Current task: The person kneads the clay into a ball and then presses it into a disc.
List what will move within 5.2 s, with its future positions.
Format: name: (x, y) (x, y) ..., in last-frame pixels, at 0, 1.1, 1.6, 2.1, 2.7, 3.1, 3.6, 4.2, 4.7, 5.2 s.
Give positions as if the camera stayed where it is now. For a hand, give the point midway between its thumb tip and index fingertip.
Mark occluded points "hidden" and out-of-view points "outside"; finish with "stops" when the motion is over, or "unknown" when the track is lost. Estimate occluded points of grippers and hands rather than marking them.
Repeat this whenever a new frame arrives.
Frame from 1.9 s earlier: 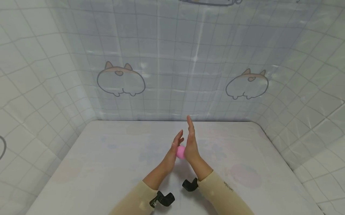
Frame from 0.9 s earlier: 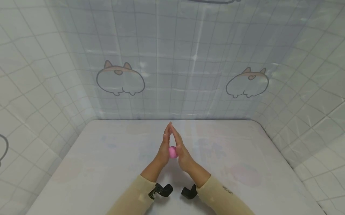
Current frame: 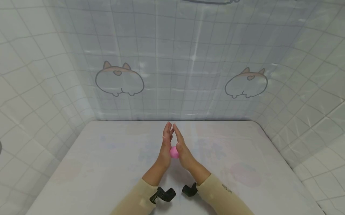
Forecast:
left hand: (162, 129) (170, 134) (164, 128) (164, 129) (168, 134) (164, 130) (167, 133) (161, 128) (161, 130) (164, 133)
right hand: (171, 134) (177, 128) (173, 133) (174, 135) (178, 128) (174, 132) (176, 130) (171, 135) (171, 138) (174, 130)

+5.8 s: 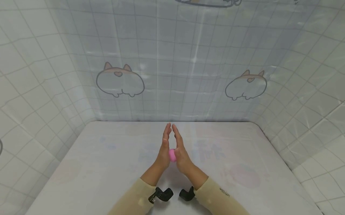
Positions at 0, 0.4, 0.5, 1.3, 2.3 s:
left hand: (162, 131) (170, 136) (169, 136) (165, 132) (159, 128)
right hand: (171, 138) (178, 131) (177, 131) (174, 135) (169, 138)

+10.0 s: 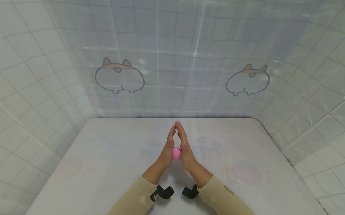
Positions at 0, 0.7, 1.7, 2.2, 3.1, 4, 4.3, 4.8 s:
left hand: (169, 131) (167, 130) (169, 131) (159, 129) (170, 133) (166, 127) (173, 132) (168, 130)
right hand: (177, 133) (175, 132) (176, 127) (169, 135) (180, 124) (174, 133) (181, 125) (176, 127)

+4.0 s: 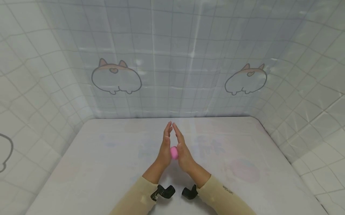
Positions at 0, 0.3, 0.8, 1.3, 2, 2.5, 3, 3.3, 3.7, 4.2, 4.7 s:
left hand: (164, 129) (171, 134) (166, 131) (162, 128) (168, 133) (158, 128) (164, 131) (171, 135) (170, 136) (160, 129) (167, 132)
right hand: (172, 135) (178, 127) (174, 129) (172, 134) (175, 130) (169, 139) (173, 135) (176, 128) (179, 125) (170, 135) (176, 132)

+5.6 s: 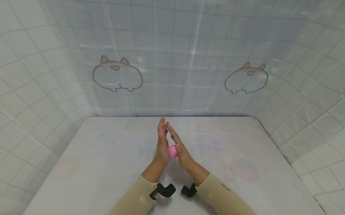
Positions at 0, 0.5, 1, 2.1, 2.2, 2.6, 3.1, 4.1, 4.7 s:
pink clay ball: (172, 152) (175, 151) (180, 150) (176, 151) (178, 152) (180, 151) (173, 150) (176, 149) (171, 149)
left hand: (156, 125) (164, 127) (171, 133) (165, 130) (168, 132) (170, 134) (160, 126) (166, 130) (159, 125)
right hand: (168, 135) (173, 135) (182, 123) (175, 130) (178, 127) (181, 122) (167, 131) (174, 123) (167, 131)

